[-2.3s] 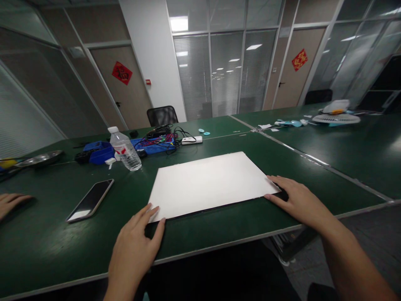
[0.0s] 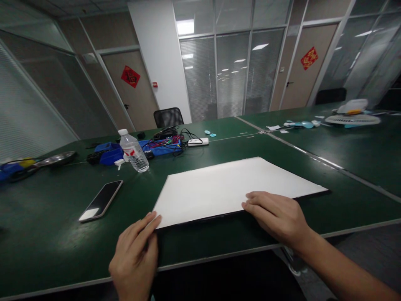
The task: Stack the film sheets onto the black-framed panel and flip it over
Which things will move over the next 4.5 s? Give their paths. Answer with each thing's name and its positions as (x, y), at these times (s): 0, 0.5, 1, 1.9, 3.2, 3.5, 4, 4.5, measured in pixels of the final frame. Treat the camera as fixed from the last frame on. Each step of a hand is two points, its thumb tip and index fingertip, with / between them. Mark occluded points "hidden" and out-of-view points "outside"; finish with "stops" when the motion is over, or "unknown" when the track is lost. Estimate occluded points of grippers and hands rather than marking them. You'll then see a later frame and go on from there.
black-framed panel: (229, 192) (283, 176) (329, 162) (328, 158) (310, 156) (280, 183) (236, 184) (235, 183)
opaque white sheet: (227, 189) (282, 172) (329, 158) (327, 152) hidden (334, 154) stops
silvery gray film sheet: hidden hidden hidden hidden hidden (279, 174) (231, 175) (231, 175)
left hand: (153, 229)/(160, 216) (156, 224)/(161, 219) (158, 224)/(163, 221) (158, 225)/(163, 221) (156, 225)/(161, 221) (158, 224)/(161, 219) (158, 222)/(159, 211) (169, 222)/(164, 206)

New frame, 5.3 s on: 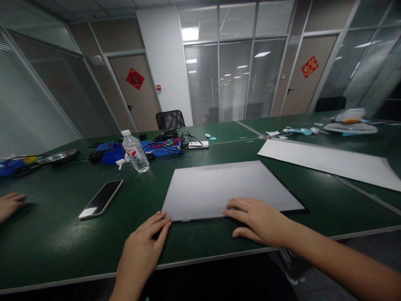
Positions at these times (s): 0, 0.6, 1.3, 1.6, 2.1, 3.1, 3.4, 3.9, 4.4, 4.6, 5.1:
black-framed panel: (227, 190) (220, 188) (212, 185) stops
silvery gray film sheet: (226, 189) (218, 188) (211, 185) (211, 185) (211, 185) hidden hidden hidden hidden hidden hidden
translucent film sheet: hidden hidden (330, 160) (323, 163) (257, 169) (212, 184) stops
translucent film sheet: hidden hidden hidden hidden hidden hidden hidden hidden (330, 161) (330, 160) (307, 168)
left hand: (169, 223)/(171, 219) (168, 224)/(169, 218) (167, 220)/(163, 207) (169, 222)/(163, 203) (170, 222)/(159, 202) (168, 221)/(164, 210) (167, 222)/(162, 209) (167, 222)/(161, 203) stops
right hand: (232, 232)/(224, 214) (269, 184)/(271, 179) (296, 161)/(297, 158) (299, 160)/(297, 157) (238, 183)/(230, 180) (199, 211)/(195, 207) (225, 187)/(218, 179) (254, 172)/(255, 171) (290, 160)/(292, 157) (297, 158)/(296, 156) (265, 156)/(265, 154)

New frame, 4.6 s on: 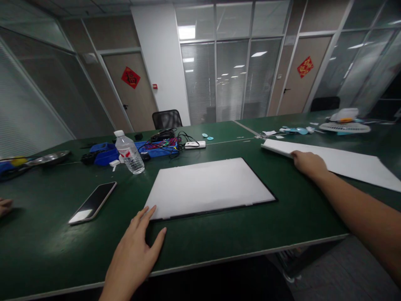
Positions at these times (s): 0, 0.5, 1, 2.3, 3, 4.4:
translucent film sheet: (326, 160) (304, 168) (233, 181) (209, 185) (209, 185) hidden
right hand: (294, 158)/(292, 156) (262, 157)/(261, 154) (204, 203)/(203, 201) (183, 219)/(184, 209) (284, 159)/(291, 156) unknown

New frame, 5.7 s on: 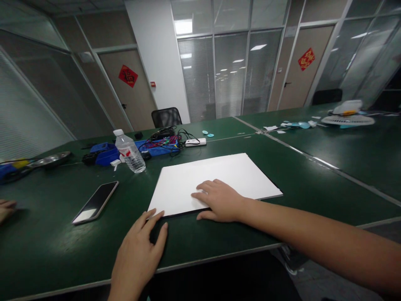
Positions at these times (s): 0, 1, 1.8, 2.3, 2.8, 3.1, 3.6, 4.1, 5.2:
black-framed panel: (212, 184) (212, 184) (215, 195) (270, 201) (338, 166) (335, 158) (336, 148) (312, 166) (218, 183)
opaque white sheet: (211, 181) (211, 182) (212, 191) (261, 188) (335, 154) (331, 146) (324, 149) (318, 151) (318, 151)
translucent film sheet: hidden hidden hidden (256, 199) hidden hidden hidden hidden (321, 159)
left hand: (163, 224)/(162, 213) (164, 223)/(161, 209) (146, 235)/(158, 219) (153, 225)/(144, 207) (156, 226)/(157, 221) (158, 225)/(158, 221) (157, 224)/(158, 221) (157, 225)/(157, 221) (162, 223)/(160, 213)
right hand: (196, 219)/(193, 197) (209, 212)/(213, 211) (231, 215)/(221, 212) (304, 201)/(293, 200) (354, 166)/(344, 158) (329, 151)/(324, 149) (326, 138)/(325, 136) (288, 154)/(281, 149) (218, 212)/(207, 194)

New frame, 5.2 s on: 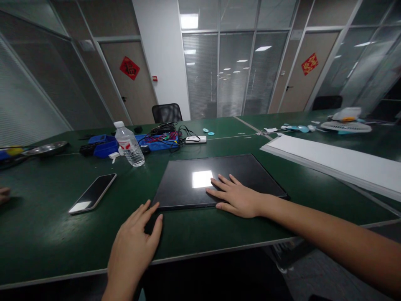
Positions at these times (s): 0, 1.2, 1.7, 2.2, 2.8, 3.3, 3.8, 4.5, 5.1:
clear plastic plate: (218, 180) (217, 180) (217, 180) (213, 180) (214, 180) (214, 181) (213, 174) (213, 179) (214, 180)
left hand: (161, 216)/(159, 206) (170, 214)/(169, 209) (220, 208)/(218, 187) (222, 208)/(218, 186) (221, 209)/(217, 187) (221, 209)/(217, 187) (219, 209)/(216, 184) (220, 209)/(217, 186) (220, 208)/(218, 188)
right hand: (216, 208)/(206, 190) (220, 175)/(216, 170) (213, 158)/(211, 158) (209, 155)/(211, 156) (206, 152)/(210, 155) (205, 153)/(209, 156) (200, 146)/(208, 148) (199, 152)/(207, 155) (201, 154)/(208, 155)

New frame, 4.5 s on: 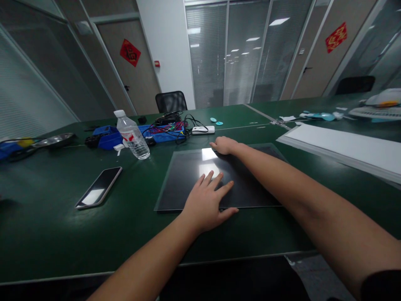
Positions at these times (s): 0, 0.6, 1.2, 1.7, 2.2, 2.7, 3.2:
opaque white sheet: (351, 147) (351, 147) (351, 147) (380, 152) (384, 154) (343, 159) (241, 172)
left hand: (238, 212)/(232, 184) (238, 211)/(233, 187) (238, 212)/(235, 187) (243, 201)/(237, 178) (193, 162)/(190, 155) (184, 165)/(185, 158) (184, 162)/(181, 154)
right hand: (209, 144)/(216, 147) (211, 146)/(218, 147) (226, 144)/(231, 145) (296, 142)/(302, 136) (298, 145)/(301, 140) (266, 148)/(268, 147) (195, 207)/(198, 196)

